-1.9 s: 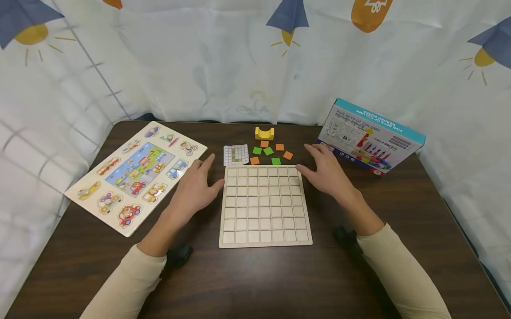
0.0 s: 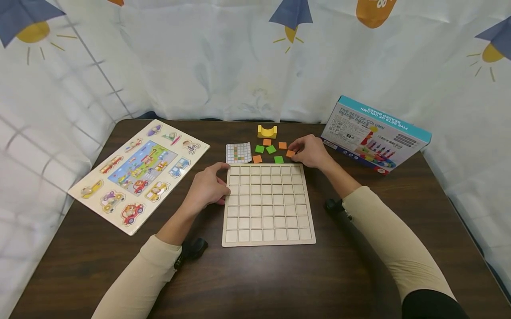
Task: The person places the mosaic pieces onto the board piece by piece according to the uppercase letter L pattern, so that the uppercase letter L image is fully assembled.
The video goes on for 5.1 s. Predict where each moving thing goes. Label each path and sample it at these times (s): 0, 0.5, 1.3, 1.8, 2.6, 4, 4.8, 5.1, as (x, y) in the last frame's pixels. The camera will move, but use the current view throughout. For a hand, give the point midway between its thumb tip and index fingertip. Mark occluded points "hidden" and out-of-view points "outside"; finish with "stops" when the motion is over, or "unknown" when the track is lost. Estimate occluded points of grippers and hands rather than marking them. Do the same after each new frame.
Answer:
orange square mosaic tile: (291, 153) (290, 153) (287, 153) (283, 156) (267, 169) (256, 179) stops
right hand: (283, 154) (284, 154) (282, 154) (276, 158) (259, 171) (247, 181) (247, 179) (254, 168)

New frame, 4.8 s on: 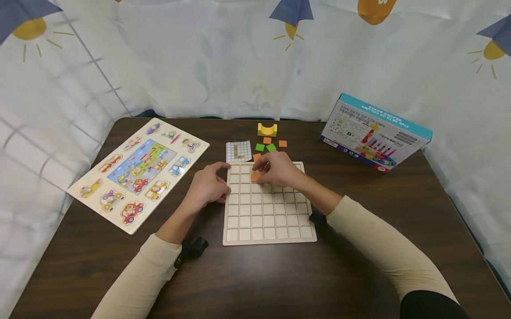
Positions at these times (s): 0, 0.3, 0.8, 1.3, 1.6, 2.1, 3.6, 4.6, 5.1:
green square mosaic tile: (277, 158) (277, 158) (277, 158) (279, 158) (279, 157) (278, 156) (277, 155) (269, 164) (264, 175)
right hand: (247, 178) (254, 166) (267, 152) (274, 156) (273, 155) (271, 156) (270, 155) (261, 166) (257, 176)

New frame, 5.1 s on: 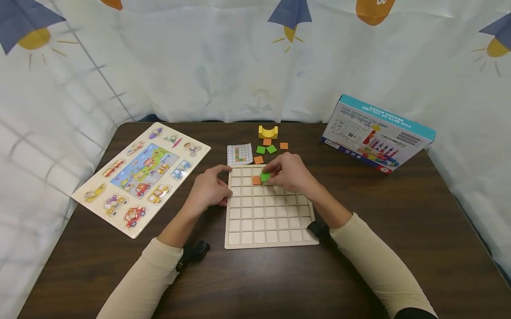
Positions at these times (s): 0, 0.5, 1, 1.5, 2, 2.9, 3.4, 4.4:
green square mosaic tile: (265, 177) (264, 184) (260, 187) (260, 188) stops
right hand: (258, 178) (257, 185) (252, 189) (253, 192) (251, 193) (251, 193) (251, 192) (261, 171)

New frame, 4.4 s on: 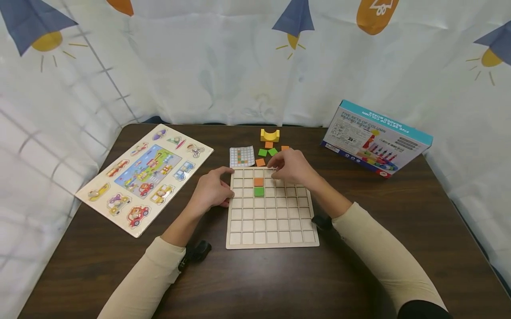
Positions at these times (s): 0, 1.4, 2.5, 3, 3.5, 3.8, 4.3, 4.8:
orange square mosaic tile: (285, 148) (285, 149) (284, 149) (283, 150) (279, 156) (273, 163) (266, 179) (263, 190)
right hand: (263, 173) (278, 149) (278, 148) (276, 150) (271, 156) (265, 164) (258, 180) (255, 192)

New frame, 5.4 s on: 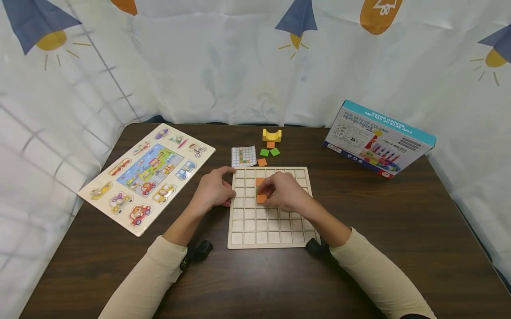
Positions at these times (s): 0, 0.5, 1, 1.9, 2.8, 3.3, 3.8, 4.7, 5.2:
right hand: (253, 201) (254, 204) (254, 204) (258, 193) (270, 154) stops

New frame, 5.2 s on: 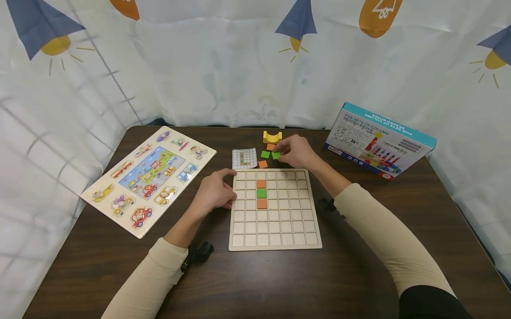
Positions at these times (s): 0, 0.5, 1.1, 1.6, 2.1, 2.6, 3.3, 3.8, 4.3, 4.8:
green square mosaic tile: (276, 155) (276, 160) (275, 169) (273, 176) (274, 185) (271, 193) (264, 208) (263, 214) stops
right hand: (269, 156) (268, 160) (267, 170) (266, 178) (266, 188) (264, 196) (256, 211) (256, 217) stops

